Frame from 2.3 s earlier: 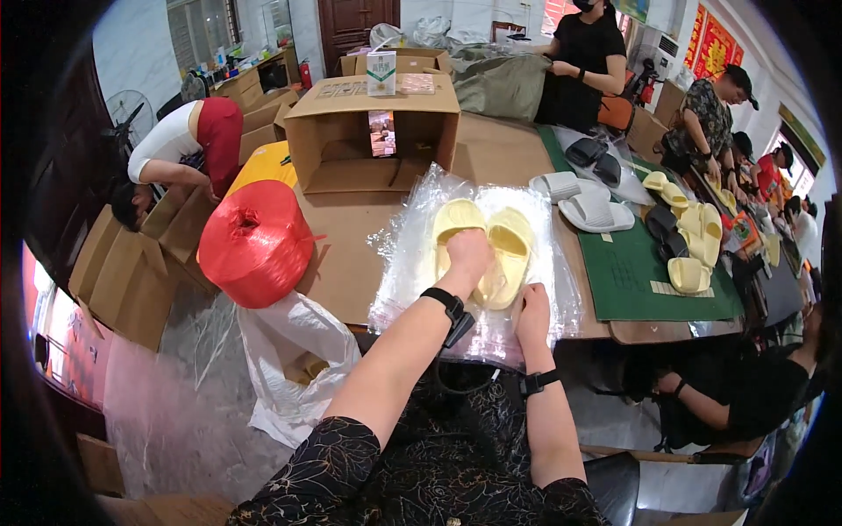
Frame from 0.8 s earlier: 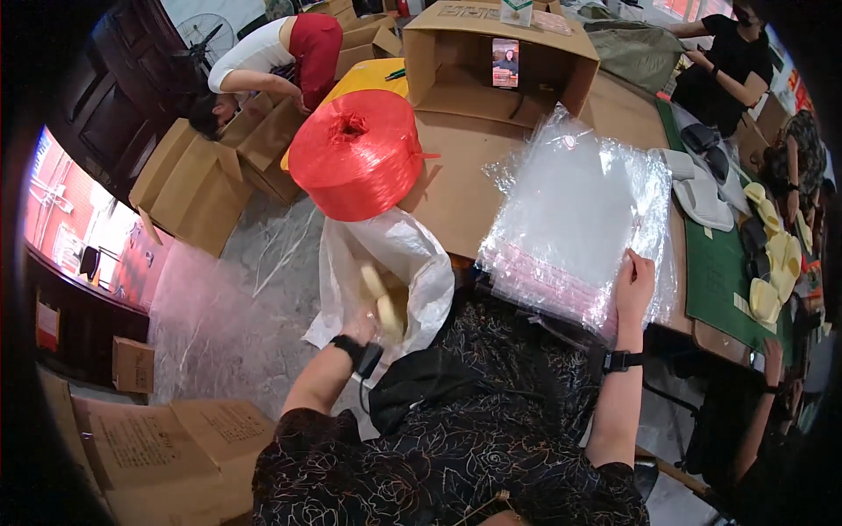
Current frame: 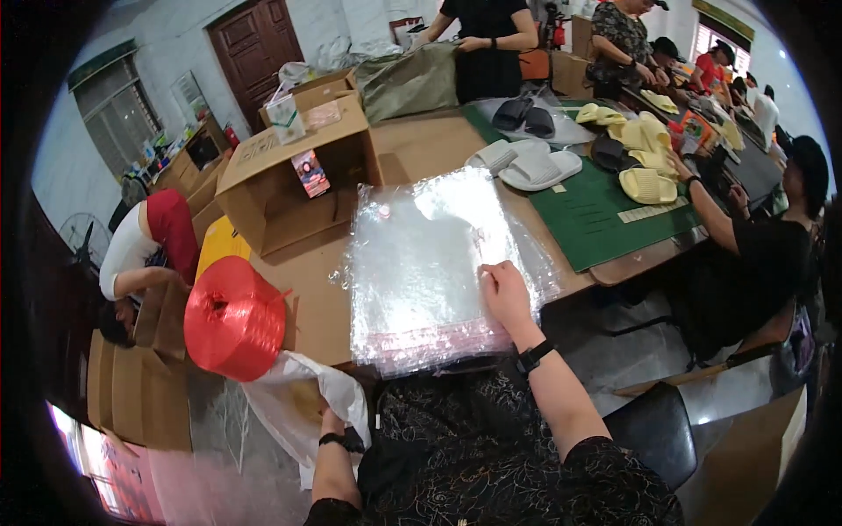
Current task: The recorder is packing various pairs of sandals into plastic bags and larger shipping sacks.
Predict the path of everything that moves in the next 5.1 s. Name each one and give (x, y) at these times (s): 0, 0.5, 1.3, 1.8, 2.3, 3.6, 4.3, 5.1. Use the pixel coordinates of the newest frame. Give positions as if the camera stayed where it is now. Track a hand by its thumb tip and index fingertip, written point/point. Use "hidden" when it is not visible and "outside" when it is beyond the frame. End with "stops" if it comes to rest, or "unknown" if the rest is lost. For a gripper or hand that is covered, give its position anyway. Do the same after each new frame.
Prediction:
white woven sack: (303, 410) (316, 409) (304, 415) (312, 394) stops
olive green woven sack: hidden hidden hidden hidden hidden hidden (763, 346) (639, 340)
left hand: (326, 396)/(339, 391) (346, 451)/(350, 452) (337, 450)/(341, 441) (442, 313)/(442, 275) (446, 289)/(439, 260) (451, 286)/(448, 259) (453, 289)/(441, 261) (506, 343)/(535, 301)
right hand: (490, 275)/(484, 271) (501, 276)/(496, 270) (495, 272)/(491, 266) (493, 277)/(488, 272) (535, 269)/(529, 259) (794, 381)/(804, 383) (735, 294)/(735, 279) (533, 310)/(518, 314)

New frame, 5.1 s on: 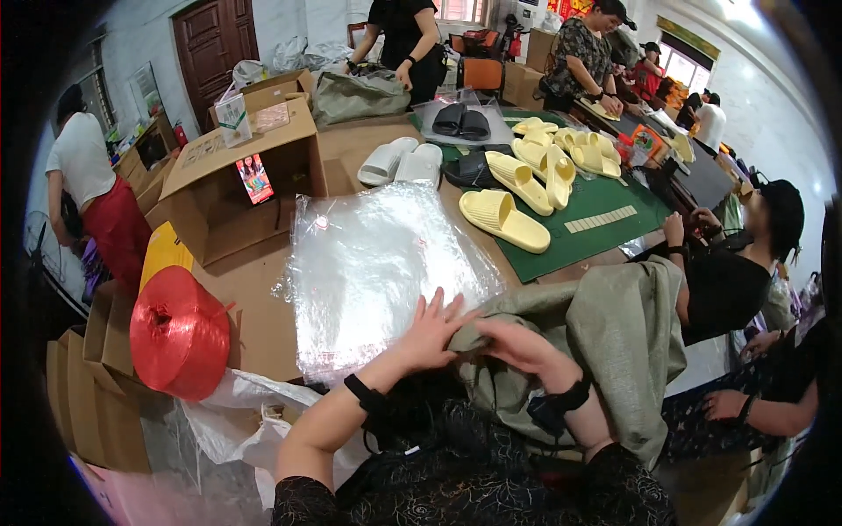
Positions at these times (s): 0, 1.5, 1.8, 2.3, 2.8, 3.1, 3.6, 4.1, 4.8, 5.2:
olive green woven sack: (592, 348) (587, 349) (587, 349) (568, 356) (552, 350) (553, 352) (612, 332) (546, 363) (527, 389) (571, 354)
yellow slide sandal: (518, 181) (355, 239) (356, 274) stops
left hand: (450, 354)/(478, 312) (460, 345)/(469, 307) (454, 350)/(475, 322) (431, 346)/(465, 325) (429, 341)/(452, 324) (431, 347)/(460, 327) (472, 349)/(473, 302) (506, 419)/(529, 374) (492, 391)/(507, 388) (510, 390)/(510, 368)
right hand: (478, 322)/(462, 326) (346, 247)/(351, 231) (417, 344)/(421, 297) (663, 348)/(679, 340) (645, 375)/(658, 380) (669, 370)/(666, 368) (690, 331)/(686, 316) (514, 430)/(505, 423) (597, 346)/(595, 337) (646, 242)/(643, 226)

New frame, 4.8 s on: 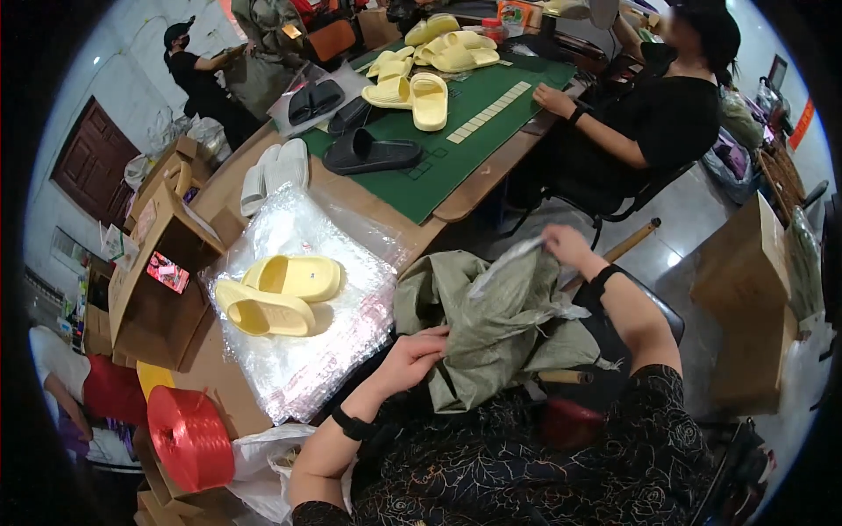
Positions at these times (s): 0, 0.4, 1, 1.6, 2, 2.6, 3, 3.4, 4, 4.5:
olive green woven sack: (493, 322) (508, 273) (493, 298) (482, 289) (458, 280) (471, 289) (468, 287) (470, 288) (463, 284) (475, 292)
left hand: (440, 352)/(454, 342) (471, 335)/(463, 311) (457, 261)/(454, 250) (416, 269)/(421, 263) (380, 259)/(385, 254) (456, 269)/(463, 238) (455, 274)/(456, 244) (464, 260)/(459, 237) (444, 239)/(443, 233) (476, 310)/(475, 282)
right hand: (549, 242)/(543, 233) (515, 116)/(500, 101) (462, 222)/(448, 200) (333, 207)/(316, 173) (485, 260)/(484, 245) (475, 238)/(474, 239) (474, 211)/(475, 223) (477, 202)/(477, 216) (477, 204)/(474, 217) (528, 240)/(536, 246)

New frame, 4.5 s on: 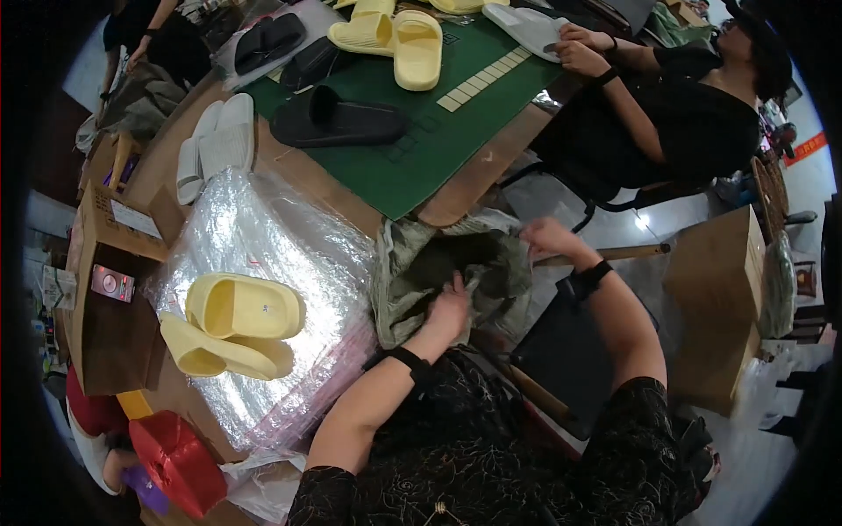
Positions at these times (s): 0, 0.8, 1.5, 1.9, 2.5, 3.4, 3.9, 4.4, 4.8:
olive green woven sack: (454, 279) (438, 288) (433, 286) (468, 296) (492, 303) (490, 304) (538, 374) (537, 328) (537, 314)
left hand: (456, 307)/(456, 274) (371, 424)/(376, 418) (363, 414)/(353, 397) (347, 395)/(355, 377) (454, 451)/(487, 428) (456, 447)/(469, 438) (511, 417)/(519, 404) (532, 434)/(562, 423) (535, 421)/(546, 409)
right hand: (521, 233)/(528, 239) (548, 227)/(536, 234) (532, 267)/(534, 253) (623, 238)/(618, 220) (665, 209)/(671, 203) (644, 262)/(655, 249) (655, 463)/(651, 443) (585, 422)/(584, 411) (573, 402)/(591, 393)

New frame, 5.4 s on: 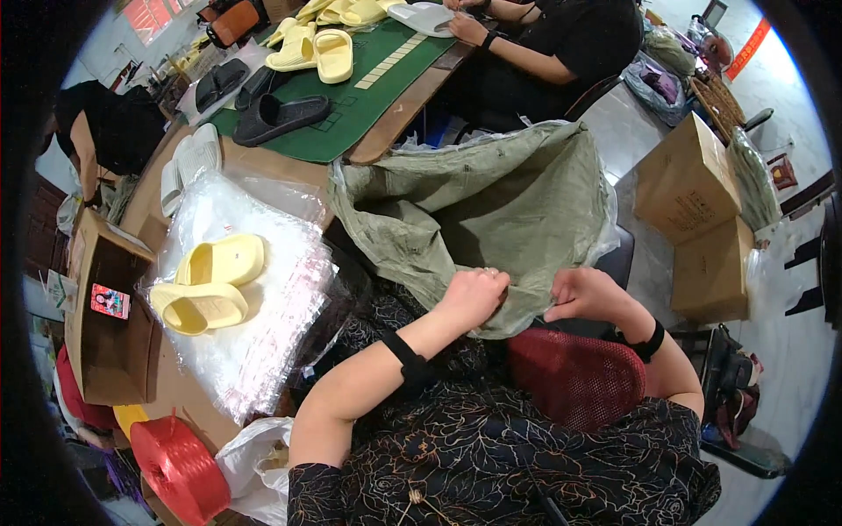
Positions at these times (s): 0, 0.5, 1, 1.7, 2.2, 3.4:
left hand: (503, 298)/(501, 288) (486, 309)/(485, 300) (506, 323)/(513, 297) (515, 343)/(535, 324) (512, 329)/(532, 316) (517, 329)/(532, 321)
right hand: (550, 315)/(561, 297) (574, 272)/(582, 293) (583, 290)/(576, 290) (566, 289)/(559, 284) (573, 303)/(554, 293) (544, 297)/(534, 283)

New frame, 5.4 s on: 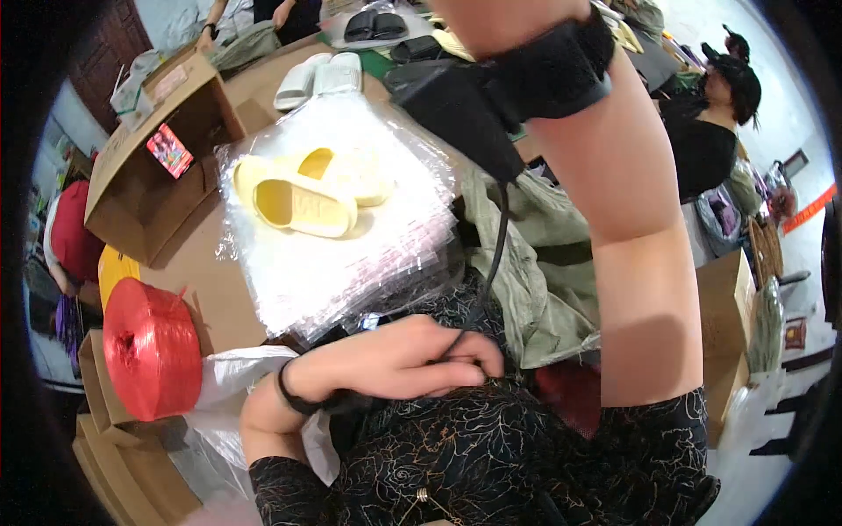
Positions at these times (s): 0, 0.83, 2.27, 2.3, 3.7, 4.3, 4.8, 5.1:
yellow slide sandal: (342, 174) (310, 169) (323, 172) (328, 170) (314, 179) (332, 176) (340, 162) (320, 165)
yellow slide sandal: (295, 200) (287, 200) (286, 199) (290, 197) (285, 216) (291, 211) (300, 190) (285, 198)
left hand: (481, 384)/(489, 374) (299, 259)/(279, 235) (281, 245)/(274, 230) (274, 240)/(269, 226) (168, 171)/(164, 172) (172, 192)/(171, 190) unknown

